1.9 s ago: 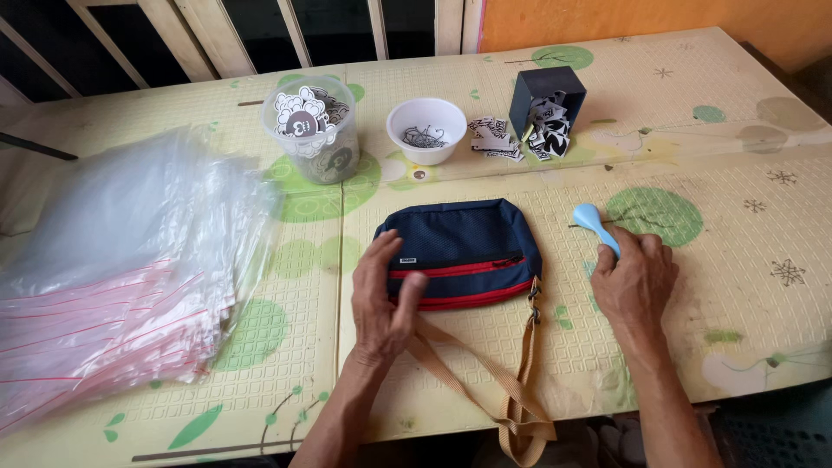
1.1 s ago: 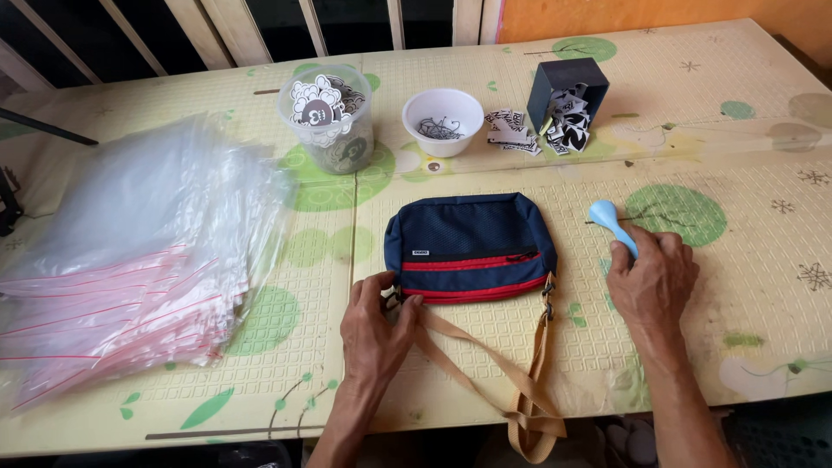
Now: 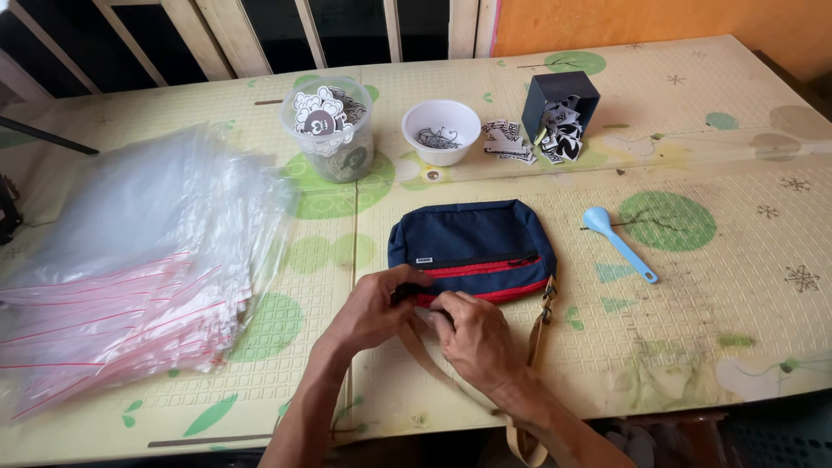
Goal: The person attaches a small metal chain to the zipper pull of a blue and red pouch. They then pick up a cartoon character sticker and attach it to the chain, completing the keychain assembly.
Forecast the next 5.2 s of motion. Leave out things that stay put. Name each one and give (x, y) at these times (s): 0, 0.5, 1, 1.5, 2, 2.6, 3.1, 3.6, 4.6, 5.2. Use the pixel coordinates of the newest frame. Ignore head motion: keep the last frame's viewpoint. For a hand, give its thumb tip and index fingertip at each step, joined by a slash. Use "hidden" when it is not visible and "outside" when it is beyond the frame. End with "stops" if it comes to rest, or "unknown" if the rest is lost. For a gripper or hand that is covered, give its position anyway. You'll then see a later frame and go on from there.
left hand: (402, 306)/(431, 288) (393, 295)/(398, 275) (383, 304)/(405, 289) (447, 296)/(428, 292) (495, 276)/(483, 281) (492, 279)/(485, 278) (486, 294)/(485, 278) (478, 289)/(483, 274) (493, 302)/(495, 295) (483, 381)/(487, 377)
right hand: (431, 315)/(434, 316) (391, 316)/(411, 304) (426, 309)/(430, 305) (535, 313)/(549, 315) (528, 288)/(538, 292) (507, 303)/(504, 280) (519, 278)/(536, 239) (515, 302)/(557, 264) (526, 289)/(552, 244) (542, 286)/(534, 247)

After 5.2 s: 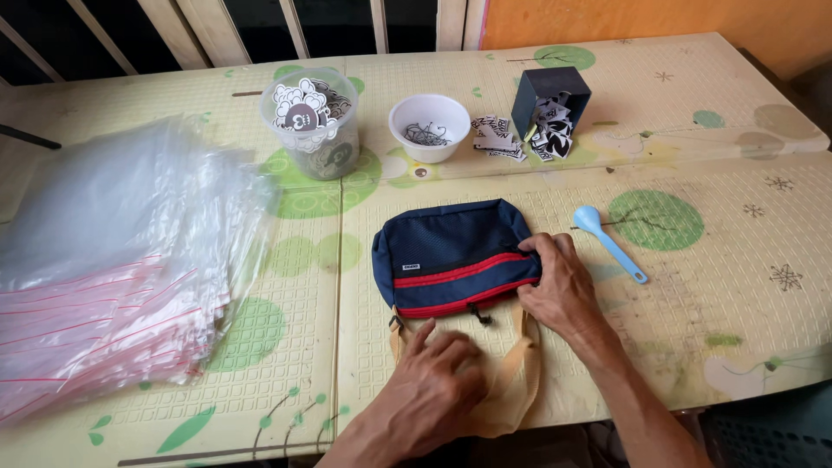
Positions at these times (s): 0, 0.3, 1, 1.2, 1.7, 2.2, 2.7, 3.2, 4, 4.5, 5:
left hand: (475, 390)/(479, 386) (461, 437)/(422, 438) (409, 341)/(374, 330) (408, 338)/(397, 321) (390, 325)/(374, 316) (335, 332)/(323, 330) (408, 334)/(383, 302) (503, 295)/(482, 296) (497, 292)/(488, 294) (490, 294)/(484, 296) (483, 303)/(487, 295)
right hand: (533, 288)/(525, 248) (535, 286)/(523, 248) (533, 289)/(525, 248) (525, 289)/(523, 247) (524, 299)/(545, 260) (541, 289)/(526, 264) (516, 303)/(546, 260) (528, 300)/(528, 301) (462, 329)/(471, 337) (521, 319)/(526, 319) (524, 281)/(541, 257)

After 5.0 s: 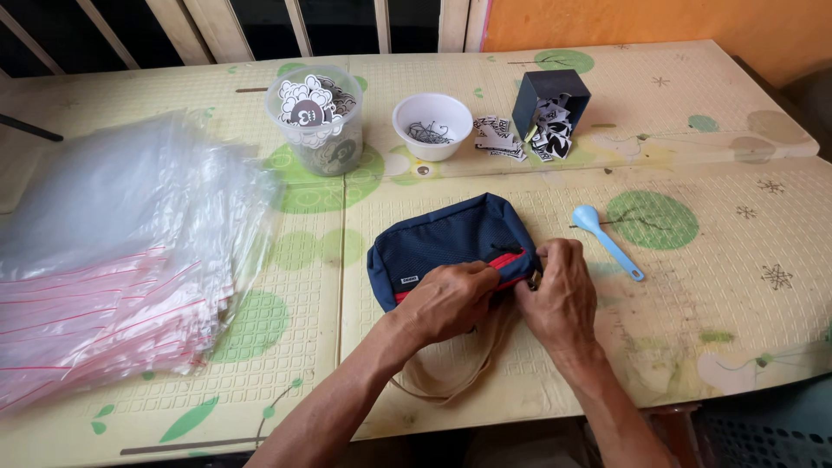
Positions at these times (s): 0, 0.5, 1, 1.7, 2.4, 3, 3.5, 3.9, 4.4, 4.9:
left hand: (486, 299)/(489, 291) (490, 298)/(489, 287) (485, 297)/(483, 293) (491, 303)/(492, 292) (496, 317)/(490, 297) (481, 307)/(486, 295) (480, 303)/(486, 297) (500, 313)/(496, 300) (499, 318)/(492, 295) (494, 312)/(491, 300)
right hand: (526, 278)/(542, 254) (511, 286)/(541, 260) (523, 297)/(519, 291) (509, 299)/(532, 246) (530, 293)/(536, 252) (513, 304)/(533, 253) (529, 317)/(530, 316) (551, 296)/(549, 234) (524, 301)/(533, 235) (531, 284)/(536, 245)

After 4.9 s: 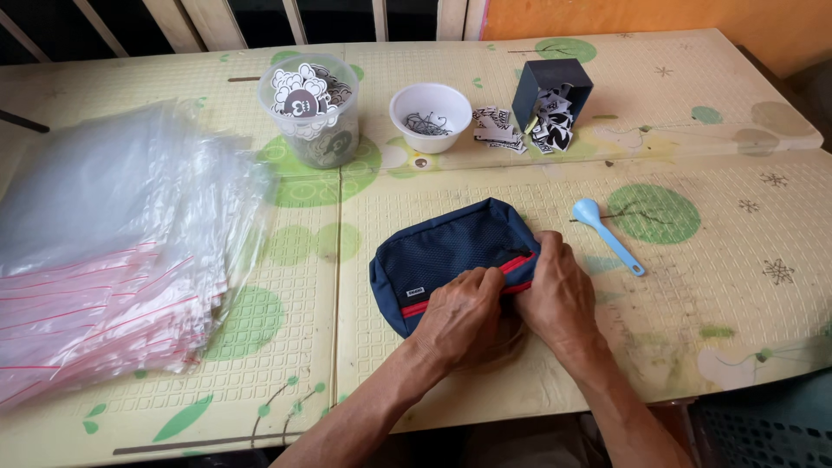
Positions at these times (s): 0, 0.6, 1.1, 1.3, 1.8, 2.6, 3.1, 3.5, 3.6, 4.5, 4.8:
left hand: (493, 308)/(490, 296) (497, 307)/(494, 287) (486, 301)/(488, 295) (488, 311)/(492, 292) (483, 311)/(485, 296) (488, 303)/(493, 291) (492, 309)/(487, 298) (455, 319)/(449, 322) (455, 329)/(452, 332) (449, 322)/(443, 323) (448, 326)/(440, 321)
right hand: (531, 279)/(536, 239) (514, 291)/(557, 238) (539, 303)/(566, 277) (546, 292)/(570, 264) (535, 272)/(544, 253) (537, 277)/(548, 260) (544, 289)/(560, 259) (487, 314)/(492, 321) (488, 321)/(482, 315) (538, 287)/(554, 290) (527, 300)/(537, 304)

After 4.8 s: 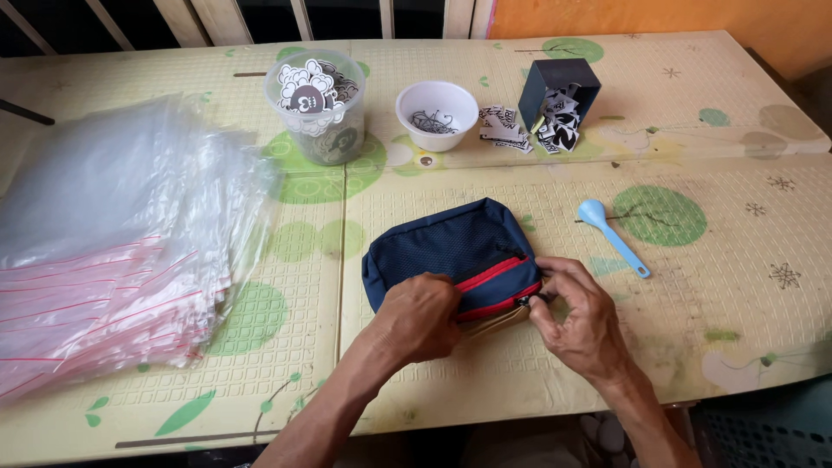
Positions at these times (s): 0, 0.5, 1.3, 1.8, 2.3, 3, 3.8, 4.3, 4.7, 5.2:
navy and red pouch with tan strap: (451, 261) (449, 264) (451, 266) (450, 263) (450, 266) (449, 267) (449, 266) (451, 265) (434, 248) (430, 246)
left hand: (451, 324)/(444, 319) (491, 313)/(483, 320) (490, 309)/(501, 302) (495, 307)/(487, 302) (494, 306)/(487, 305) (494, 304)/(486, 306) (497, 302)/(492, 303) (497, 305)/(488, 305) (453, 293)/(465, 288) (475, 283)/(479, 243)
right hand: (531, 299)/(541, 303) (509, 306)/(517, 306) (524, 306)/(520, 306) (509, 307)/(523, 303) (517, 307)/(522, 312) (541, 304)/(546, 285) (508, 314)/(519, 295) (531, 298)/(539, 298) (493, 284)/(505, 288) (471, 284)/(482, 245)

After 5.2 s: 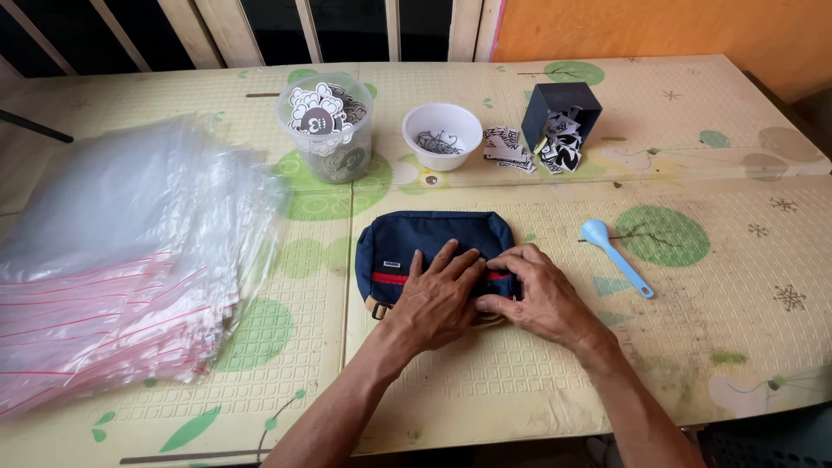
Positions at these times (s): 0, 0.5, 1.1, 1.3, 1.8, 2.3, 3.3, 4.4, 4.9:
small metal chain: hidden hidden (462, 139) (475, 143) (457, 201) (448, 213) stops
left hand: (480, 302)/(483, 262) (490, 304)/(474, 255) (476, 281)/(465, 249) (444, 211)/(430, 208) (458, 214)/(445, 209) (433, 198)/(420, 202) (444, 211)/(432, 208) (447, 210)/(433, 210) (451, 207)/(437, 208)
right hand: (476, 303)/(487, 264) (478, 155)/(475, 156) (474, 131)/(473, 136) (494, 131)/(493, 135) (475, 188)/(475, 190) (459, 214)/(457, 219) (447, 217)/(449, 215) (445, 223)/(449, 212) (455, 212)/(455, 216)

